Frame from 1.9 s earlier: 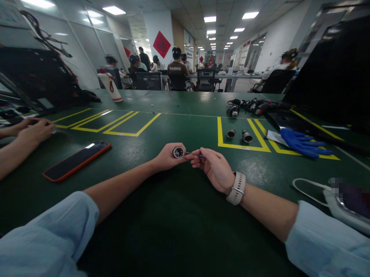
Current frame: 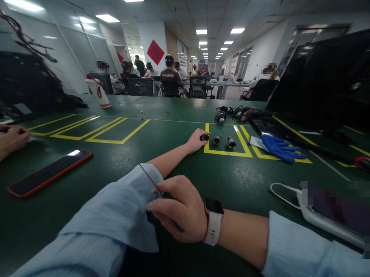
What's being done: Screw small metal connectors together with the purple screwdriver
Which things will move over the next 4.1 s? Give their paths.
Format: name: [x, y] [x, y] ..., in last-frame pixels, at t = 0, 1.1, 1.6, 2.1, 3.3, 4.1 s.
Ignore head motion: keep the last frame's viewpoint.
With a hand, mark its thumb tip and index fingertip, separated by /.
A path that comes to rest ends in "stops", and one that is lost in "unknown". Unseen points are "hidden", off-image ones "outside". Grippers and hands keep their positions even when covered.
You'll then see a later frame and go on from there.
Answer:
purple screwdriver: [163, 197] [152, 208] [148, 223] [141, 220] [200, 169] [205, 170]
small metal connector: [231, 142] [234, 143] [246, 141] [180, 182] [172, 180] [170, 178]
left hand: [206, 142]/[210, 135] [236, 147]/[239, 142] [246, 143]/[251, 135] [179, 186]/[186, 172] [169, 190]/[181, 187] [169, 181]/[175, 171]
right hand: [157, 215]/[147, 211] [145, 230]/[136, 228] [138, 245]/[131, 244] [144, 246]/[137, 248] [190, 166]/[188, 164] [191, 165]/[192, 183]

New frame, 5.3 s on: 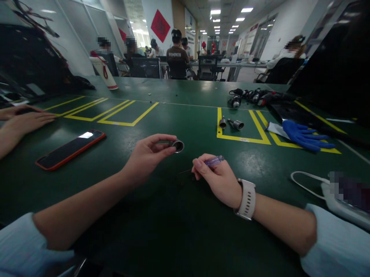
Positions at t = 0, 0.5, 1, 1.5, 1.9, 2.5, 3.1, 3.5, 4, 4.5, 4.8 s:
purple screwdriver: [207, 164] [206, 167] [205, 165] [207, 161] [201, 168] [212, 158] [209, 160] [212, 160] [209, 158] [212, 162] [205, 174]
small metal connector: [177, 145] [179, 149] [179, 151] [180, 153] [180, 152] [180, 153] [182, 155] [181, 155] [181, 153] [179, 155] [178, 155]
left hand: [178, 149]/[177, 140] [179, 152]/[179, 143] [180, 154]/[179, 144] [180, 155]/[180, 145] [180, 155]/[180, 146] [181, 155]/[180, 146] [182, 157]/[182, 148] [182, 157]/[182, 148] [182, 155]/[182, 146] [179, 158]/[182, 147] [180, 159]/[182, 148]
right hand: [193, 160]/[194, 174] [191, 164]/[196, 180] [191, 162]/[196, 178] [191, 160]/[201, 178] [186, 170]/[196, 183] [198, 154]/[203, 170] [195, 157]/[197, 164] [197, 155]/[202, 170] [194, 155]/[198, 168] [196, 159]/[193, 163] [190, 170]/[187, 172]

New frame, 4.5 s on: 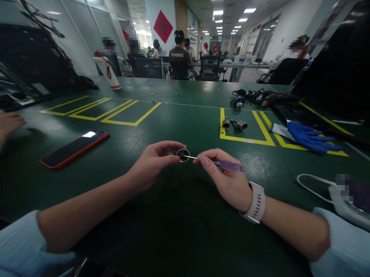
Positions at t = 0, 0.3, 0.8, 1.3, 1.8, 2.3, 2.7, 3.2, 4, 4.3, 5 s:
purple screwdriver: [217, 163] [210, 175] [204, 181] [208, 181] [215, 167] [211, 165] [215, 165] [203, 186] [206, 189] [207, 170] [197, 177]
right hand: [201, 160]/[197, 164] [194, 170]/[191, 173] [189, 178]/[186, 177] [192, 176]/[189, 179] [197, 162]/[201, 177] [195, 163]/[200, 179] [199, 162]/[196, 168] [190, 177]/[187, 180] [191, 179]/[188, 184] [192, 169]/[193, 179] [185, 177]/[184, 184]

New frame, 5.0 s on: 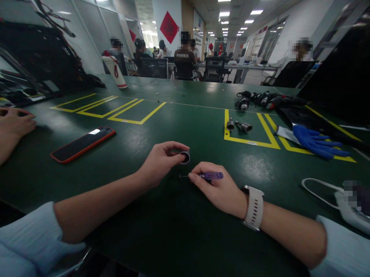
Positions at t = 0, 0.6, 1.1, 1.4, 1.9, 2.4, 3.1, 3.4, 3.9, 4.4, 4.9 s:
purple screwdriver: [203, 176] [208, 174] [214, 168] [218, 161] [218, 160] [219, 160] [219, 160] [217, 160] [219, 159] [215, 161] [222, 157]
right hand: [190, 175]/[190, 183] [192, 174]/[195, 181] [197, 163]/[199, 180] [199, 160]/[208, 178] [201, 158]/[209, 180] [201, 159]/[209, 180] [200, 161]/[210, 178] [199, 162]/[210, 178] [200, 160]/[209, 177] [197, 164]/[205, 181] [203, 154]/[201, 179]

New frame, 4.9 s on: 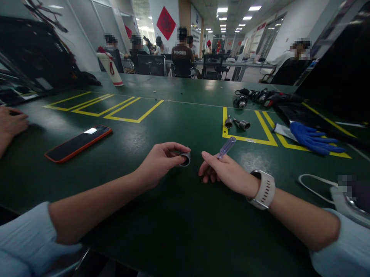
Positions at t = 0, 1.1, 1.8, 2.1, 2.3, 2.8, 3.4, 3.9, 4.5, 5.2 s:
purple screwdriver: [220, 155] [219, 167] [221, 166] [224, 165] [225, 158] [226, 158] [229, 175] [228, 175] [231, 174] [225, 188]
small metal connector: [185, 159] [185, 160] [185, 160] [185, 160] [185, 159] [184, 158] [187, 163] [189, 167] [190, 163] [193, 163]
left hand: [189, 160]/[191, 152] [189, 160]/[192, 153] [190, 161]/[191, 154] [189, 161]/[192, 154] [190, 162]/[192, 153] [189, 160]/[191, 152] [192, 166]/[193, 157] [194, 170]/[195, 161] [194, 170]/[196, 156] [197, 171]/[200, 155]
right hand: [201, 152]/[200, 177] [202, 178]/[199, 176] [203, 175]/[196, 180] [203, 176]/[197, 180] [200, 165]/[199, 179] [207, 151]/[203, 168] [215, 174]/[214, 177] [212, 173]/[213, 177] [214, 169]/[215, 173] [210, 181]/[208, 184]

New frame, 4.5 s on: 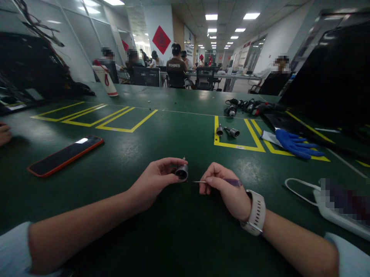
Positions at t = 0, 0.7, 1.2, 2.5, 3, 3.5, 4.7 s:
purple screwdriver: [221, 182] [215, 196] [212, 199] [211, 208] [212, 209] [207, 210] [199, 224]
small metal connector: [182, 172] [185, 177] [183, 181] [182, 182] [181, 181] [147, 122] [139, 121]
left hand: [185, 179]/[188, 165] [188, 180]/[192, 164] [186, 176]/[191, 168] [183, 176]/[190, 170] [184, 176]/[189, 169] [151, 118]/[151, 119] [143, 112]/[143, 115]
right hand: [205, 178]/[206, 182] [200, 190]/[198, 193] [199, 194]/[195, 197] [196, 200]/[192, 203] [198, 199]/[194, 203] [194, 203]/[191, 207] [186, 225]/[186, 225]

